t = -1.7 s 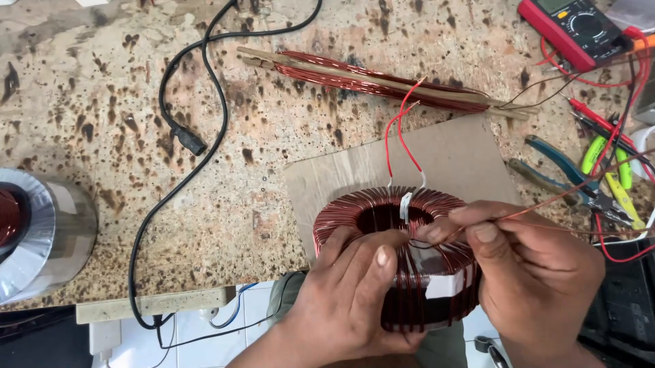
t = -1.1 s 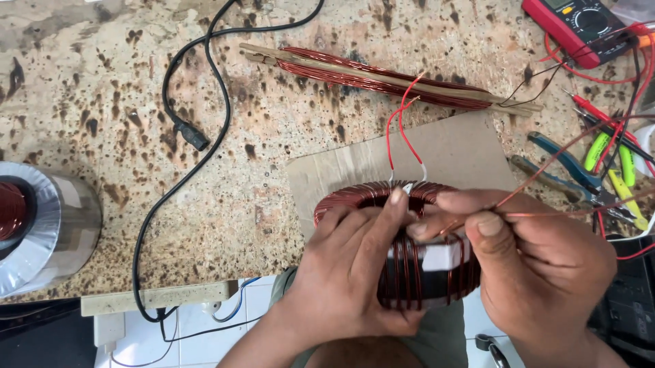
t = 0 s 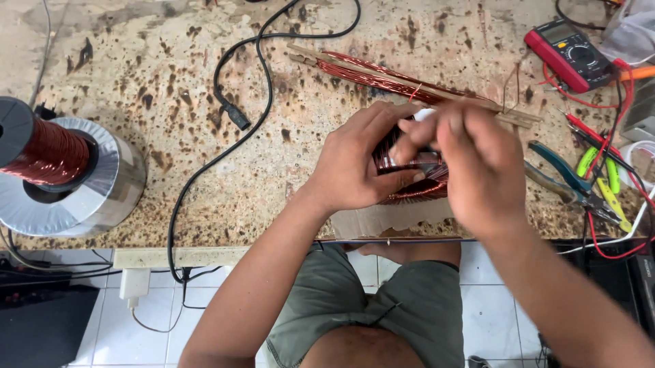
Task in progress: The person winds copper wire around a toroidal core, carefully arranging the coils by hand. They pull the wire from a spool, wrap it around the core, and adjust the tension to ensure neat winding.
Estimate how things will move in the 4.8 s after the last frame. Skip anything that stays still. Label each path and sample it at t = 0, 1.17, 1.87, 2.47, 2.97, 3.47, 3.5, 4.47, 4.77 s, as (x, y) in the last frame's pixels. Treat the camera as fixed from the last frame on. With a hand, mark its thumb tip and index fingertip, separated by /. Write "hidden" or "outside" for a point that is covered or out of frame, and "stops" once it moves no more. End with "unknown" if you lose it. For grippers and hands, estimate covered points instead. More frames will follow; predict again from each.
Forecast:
copper-wound toroidal core: (411, 158) (424, 149) (439, 142) (435, 149) (432, 149) (436, 149) (437, 149) (433, 148) (441, 147)
loose copper wire strand: (445, 118) (434, 261) (405, 246) (397, 230) (415, 227) (416, 218) (415, 203) (418, 221) (420, 217)
left hand: (417, 174)/(415, 110) (428, 180)/(419, 108) (424, 173)/(422, 104) (416, 169)/(413, 102) (413, 165)/(410, 100) (420, 167)/(417, 102) (420, 167)/(418, 102) (420, 178)/(414, 104) (432, 179)/(430, 105)
right hand: (447, 121)/(413, 137) (424, 273)/(407, 267) (385, 218)/(374, 211) (403, 195)/(395, 186) (425, 204)/(421, 207) (421, 183)/(403, 189) (420, 184)/(403, 190) (422, 197)/(440, 207) (410, 201)/(415, 184)

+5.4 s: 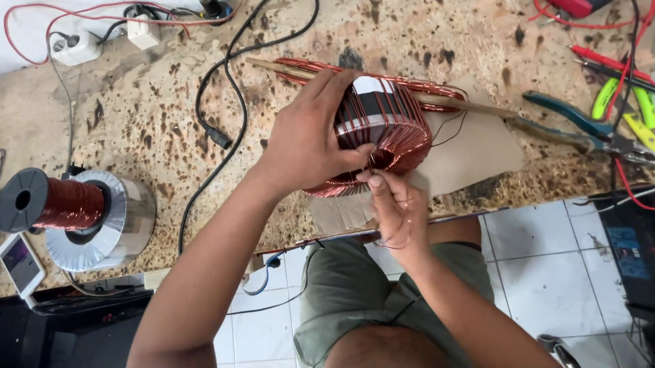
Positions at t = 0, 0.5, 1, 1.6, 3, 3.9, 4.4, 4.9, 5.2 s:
copper-wound toroidal core: (374, 133) (371, 135) (365, 137) (371, 126) (374, 132) (351, 136) (340, 125) (342, 124) (349, 132)
wooden shuttle loaded with copper wire: (384, 84) (384, 84) (384, 84) (384, 84) (384, 84) (634, 131) (577, 241) (526, 342) (457, 301)
loose copper wire strand: (384, 199) (385, 203) (387, 200) (381, 194) (375, 211) (424, 172) (464, 225) (425, 289) (399, 273)
left hand: (373, 149)/(355, 74) (376, 150)/(342, 61) (361, 134)/(348, 80) (367, 130)/(368, 91) (367, 155)/(351, 74) (359, 128)/(333, 56) (345, 105)/(312, 50) (344, 104)/(317, 52) (354, 120)/(325, 50)
right hand: (375, 180)/(358, 178) (377, 171)/(364, 159) (390, 174)/(376, 157) (371, 165)/(357, 158) (403, 204)/(396, 194) outside/(652, 29) outside outside outside

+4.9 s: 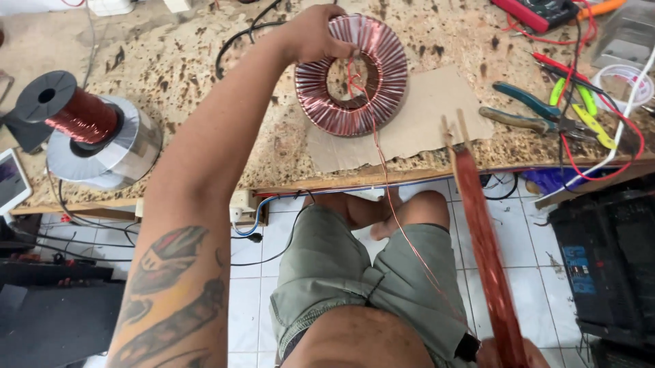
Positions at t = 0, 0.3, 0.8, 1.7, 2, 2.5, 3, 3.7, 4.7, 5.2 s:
copper-wound toroidal core: (351, 76) (357, 78) (364, 83) (353, 67) (363, 69) (362, 71) (358, 62) (351, 47) (351, 44) (350, 68)
wooden shuttle loaded with copper wire: (488, 256) (428, 215) outside stops
loose copper wire strand: (404, 235) (384, 214) (353, 180) (392, 22) (382, 33) (388, 14) outside (351, 7) outside outside
left hand: (356, 52)/(339, 12) (364, 64)/(348, 5) (369, 93)/(365, 21) (347, 98)/(341, 22) (354, 101)/(349, 22) (353, 101)/(347, 24) (363, 78)/(350, 20) (345, 51)/(346, 11) (342, 56)/(343, 11) (350, 70)/(345, 20)
right hand: (494, 355)/(496, 365) (465, 308)/(489, 321) (415, 113)/(411, 120) outside/(397, 11) (364, 14)/(359, 29) (378, 21)/(353, 37) outside outside unknown

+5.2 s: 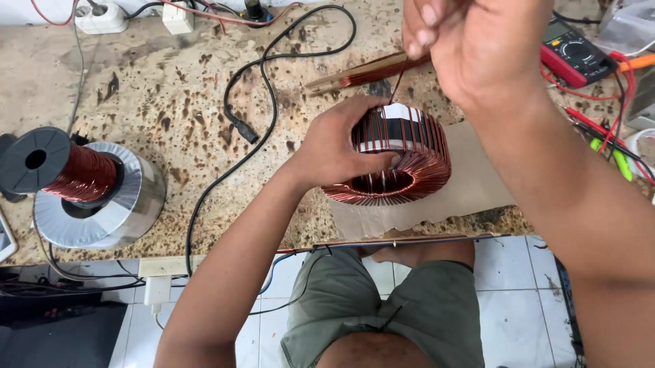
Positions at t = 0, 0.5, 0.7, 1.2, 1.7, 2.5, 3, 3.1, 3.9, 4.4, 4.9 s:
copper-wound toroidal core: (394, 155) (388, 162) (387, 162) (387, 163) (388, 165) (387, 164) (379, 164) (378, 165) (378, 164) (382, 162) (374, 164)
loose copper wire strand: (401, 72) (397, 65) (402, 51) (425, 28) (434, 25) (444, 44) (469, 53) (447, 65) (411, 83) (408, 65) (396, 85)
left hand: (396, 160)/(389, 100) (387, 167)/(380, 106) (389, 166)/(380, 105) (389, 166)/(379, 106) (390, 168)/(379, 108) (387, 171)/(377, 112) (387, 169)/(375, 110) stops
right hand: outside/(435, 25) (404, 79)/(392, 73) (404, 57)/(393, 52) (418, 40)/(410, 39) (427, 36)/(424, 26) (426, 70)/(443, 52) (407, 86)/(466, 64) (387, 95)/(438, 80) (404, 86)/(392, 77) (399, 77)/(411, 76) (391, 98)/(380, 102)

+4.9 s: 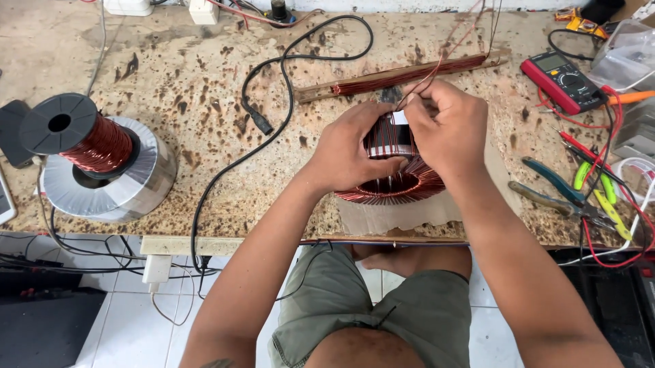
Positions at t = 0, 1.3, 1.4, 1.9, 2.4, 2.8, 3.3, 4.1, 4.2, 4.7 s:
copper-wound toroidal core: (392, 158) (397, 184) (399, 181) (404, 189) (403, 188) (402, 185) (410, 173) (412, 156) (412, 158) (413, 149)
loose copper wire strand: (422, 87) (463, 167) (465, 171) (486, 167) (468, 154) (465, 179) (475, 123) (429, 45) (429, 41) (449, 156)
left hand: (404, 162)/(396, 106) (422, 229)/(386, 154) (420, 229)/(385, 155) (423, 241)/(405, 161) (423, 236)/(407, 160) (420, 232)/(392, 152) (418, 209)/(401, 120) (404, 186)/(395, 119) (405, 186)/(397, 116) (412, 182)/(401, 114)
right hand: (415, 98)/(405, 101) (452, 169)/(450, 171) (458, 170)/(451, 175) (452, 172)/(453, 171) (431, 169)/(445, 156) (451, 179)/(454, 173) (455, 130)/(441, 137) (418, 51)/(408, 61) (416, 46)/(406, 55) (437, 177)/(425, 183)

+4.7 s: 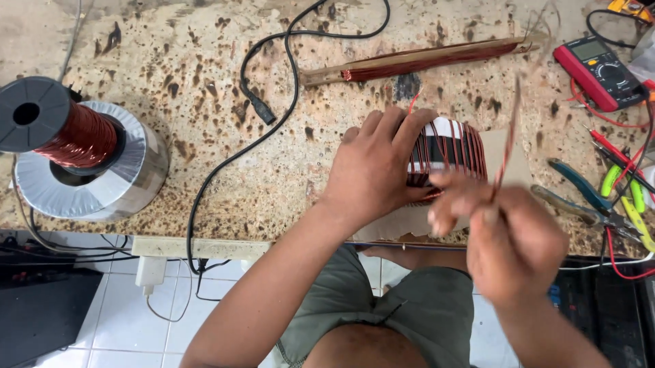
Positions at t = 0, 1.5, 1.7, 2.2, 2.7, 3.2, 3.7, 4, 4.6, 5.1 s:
copper-wound toroidal core: (438, 158) (457, 155) (458, 155) (457, 157) stops
loose copper wire strand: (496, 189) (422, 193) (424, 192) (447, 194) (451, 207) (435, 233) (460, 253) (445, 300) (427, 282) (477, 260)
left hand: (432, 193)/(427, 119) (456, 160)/(447, 100) (458, 157)/(450, 98) (456, 157)/(451, 98) (466, 160)/(454, 100) (466, 154)/(455, 99) (465, 156)/(455, 101) (461, 152)/(454, 99) (467, 152)/(459, 103) (467, 151)/(457, 100)
right hand: (482, 215)/(462, 215) (427, 192)/(415, 192) (430, 192)/(416, 193) (444, 210)/(461, 201) (459, 208)/(453, 201) (457, 248)/(446, 243) (451, 319)/(444, 271) (468, 310)/(458, 285) (430, 270)/(420, 273) (470, 285)/(483, 280)

